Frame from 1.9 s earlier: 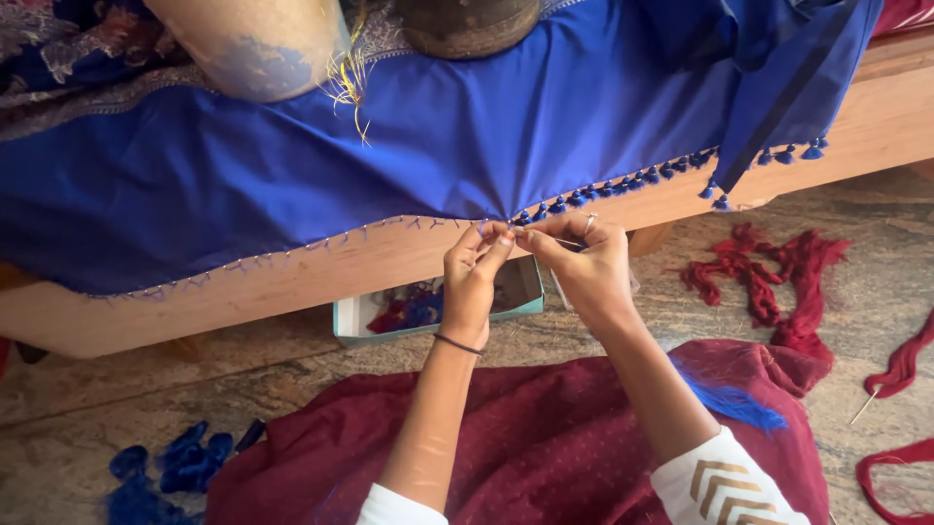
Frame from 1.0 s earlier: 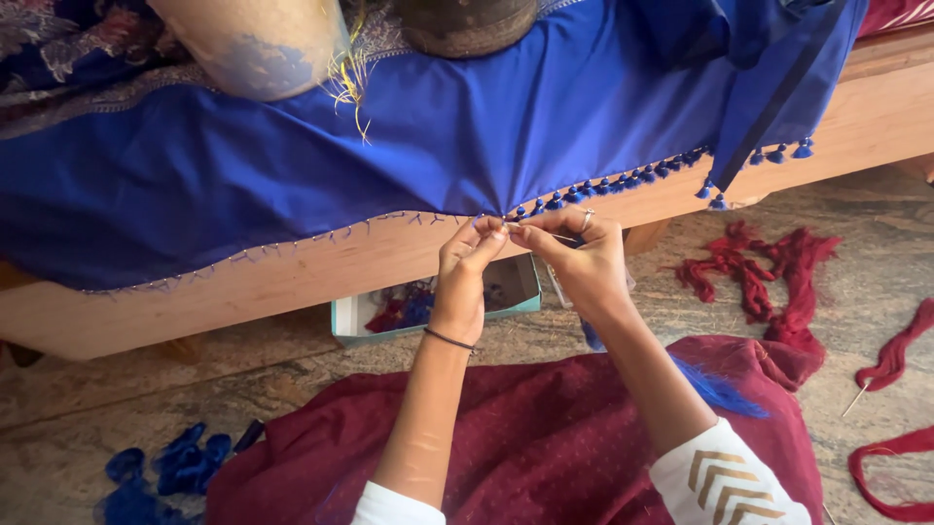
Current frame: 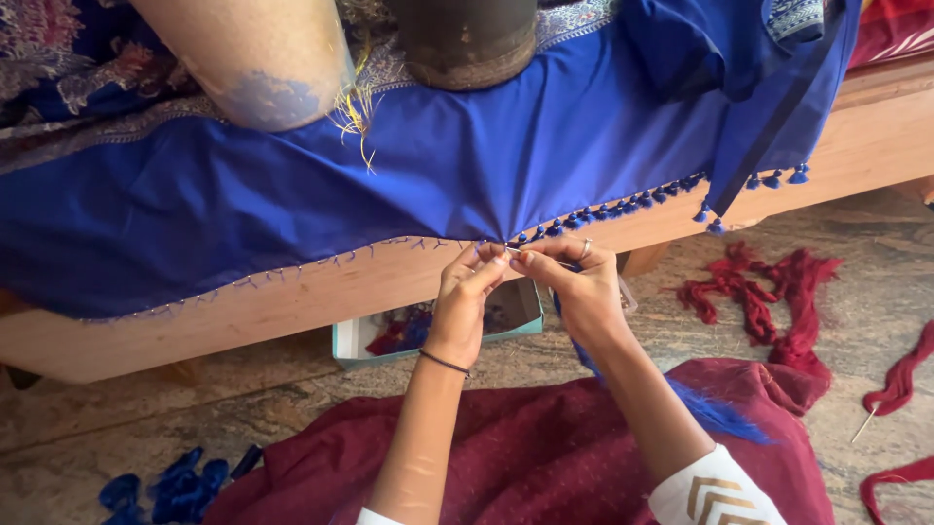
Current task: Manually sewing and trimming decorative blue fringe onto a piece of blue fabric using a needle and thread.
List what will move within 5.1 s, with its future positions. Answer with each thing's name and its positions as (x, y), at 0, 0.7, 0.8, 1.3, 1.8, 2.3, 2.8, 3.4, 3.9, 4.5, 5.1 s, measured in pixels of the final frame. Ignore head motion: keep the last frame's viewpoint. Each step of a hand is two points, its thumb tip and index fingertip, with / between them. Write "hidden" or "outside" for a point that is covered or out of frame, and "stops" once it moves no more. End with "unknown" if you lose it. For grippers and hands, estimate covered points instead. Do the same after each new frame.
sewing needle: (522, 252) (523, 254) (523, 253) (532, 255) (534, 253) (551, 258) (566, 263) (561, 266) stops
bundle of blue thread: (587, 356) (560, 307) (559, 305) (580, 350) (565, 273) (576, 336) (603, 353) (592, 351) (582, 346) (591, 361) (590, 367)
right hand: (526, 260)/(521, 251) (528, 260)/(523, 253) (527, 261)/(523, 254) (544, 259)/(539, 253) (538, 253)/(533, 246) (553, 262)/(550, 254) (551, 260)/(548, 254) (537, 261)/(535, 257) stops

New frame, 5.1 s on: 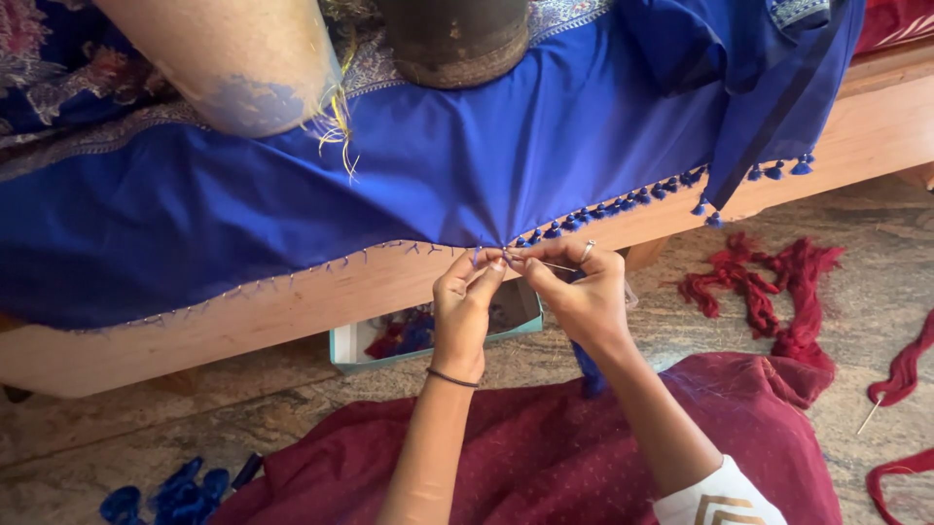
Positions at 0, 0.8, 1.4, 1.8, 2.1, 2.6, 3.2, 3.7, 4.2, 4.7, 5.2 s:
sewing needle: (552, 265) (553, 264) (552, 262) (579, 279) (563, 257) hidden hidden hidden hidden hidden hidden
bundle of blue thread: (587, 365) (590, 364) (597, 361) (602, 359) (608, 359) (594, 345) (591, 338) (588, 339) (585, 340) (582, 341) hidden
left hand: (500, 263)/(509, 258) (497, 261)/(500, 255) (498, 261)/(500, 258) (489, 246)/(504, 240) (515, 245)/(513, 246) stops
right hand: (528, 260)/(521, 252) (531, 261)/(524, 254) (534, 260)/(528, 253) (569, 275)/(563, 270) (567, 263)/(563, 256) (548, 259)/(547, 247) (553, 249)/(543, 238) (547, 242)/(538, 233) stops

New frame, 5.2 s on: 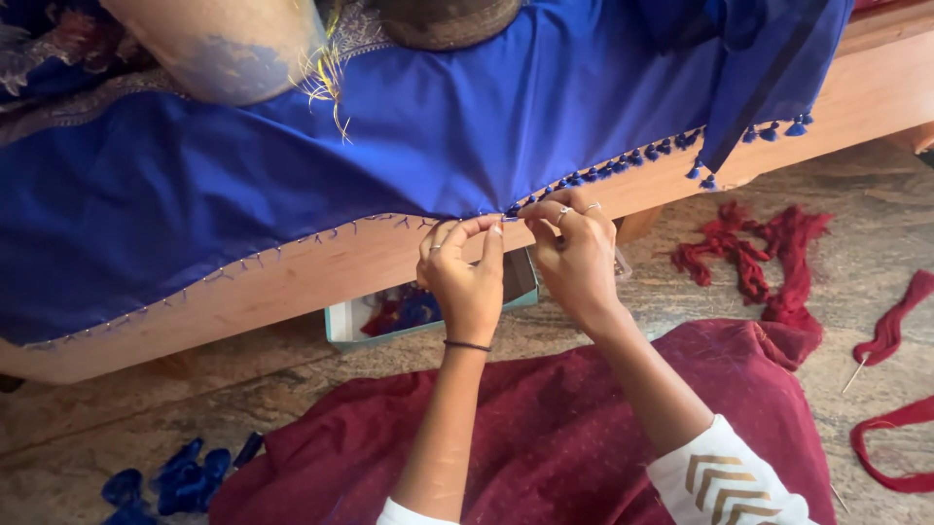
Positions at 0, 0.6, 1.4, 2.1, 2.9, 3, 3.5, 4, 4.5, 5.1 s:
sewing needle: hidden hidden (531, 273) (543, 277) (550, 245) (545, 241) hidden hidden hidden (527, 279)
bundle of blue thread: hidden hidden (538, 306) (526, 295) (551, 316) (550, 318) (563, 250) (569, 313) (552, 302) (536, 315)
left hand: (500, 227)/(496, 226) (499, 227)/(496, 226) (513, 231)/(488, 229) (524, 233)/(486, 220) (509, 225)/(499, 225) (505, 227)/(499, 227) (505, 233)/(498, 233) (506, 235)/(498, 234) (513, 236)/(507, 240) (515, 236)/(507, 240)
right hand: (536, 219)/(524, 211) (532, 218)/(521, 210) (515, 227)/(511, 224) (522, 226)/(518, 222) (554, 248)/(549, 242) (550, 241)/(546, 234) (536, 227)/(528, 223) (535, 225)/(526, 218) (526, 231)/(524, 226) (524, 228)/(521, 215)

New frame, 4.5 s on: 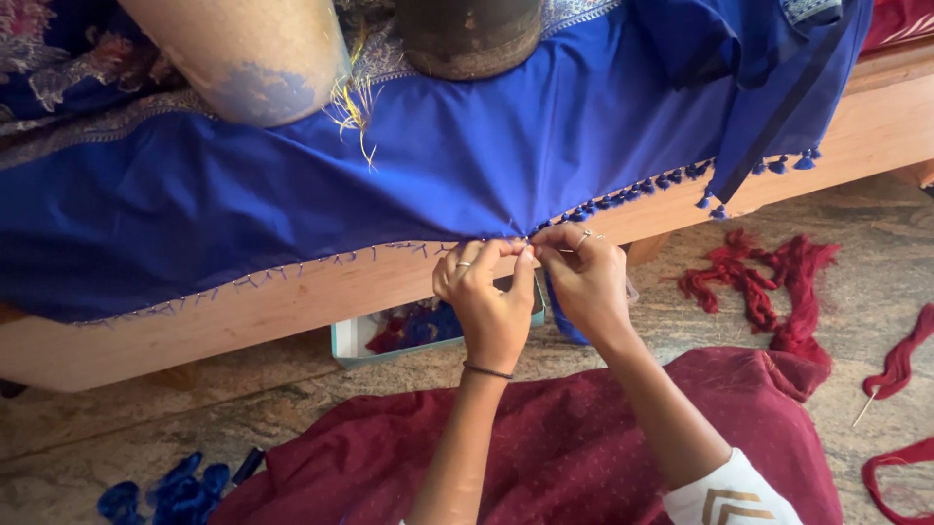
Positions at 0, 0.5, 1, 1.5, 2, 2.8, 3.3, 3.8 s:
sewing needle: hidden (540, 295) (540, 254) (541, 202) (535, 192) (528, 186) (528, 171) (514, 203)
bundle of blue thread: (565, 318) (549, 331) (558, 320) (539, 328) (565, 303) (524, 304) (551, 316) (541, 316)
left hand: (528, 252)/(522, 256) (530, 253)/(523, 256) (538, 244)/(543, 228) (533, 220)/(556, 221) (524, 216)/(550, 217) (515, 210)/(540, 223) (513, 214)/(535, 222) (502, 249)/(523, 240)
right hand: (540, 248)/(538, 242) (538, 245)/(536, 232) (546, 227)/(542, 219) (541, 197)/(539, 195) (540, 169)/(539, 163) (533, 171)/(534, 161) (521, 192)/(520, 188) (510, 222)/(507, 217)

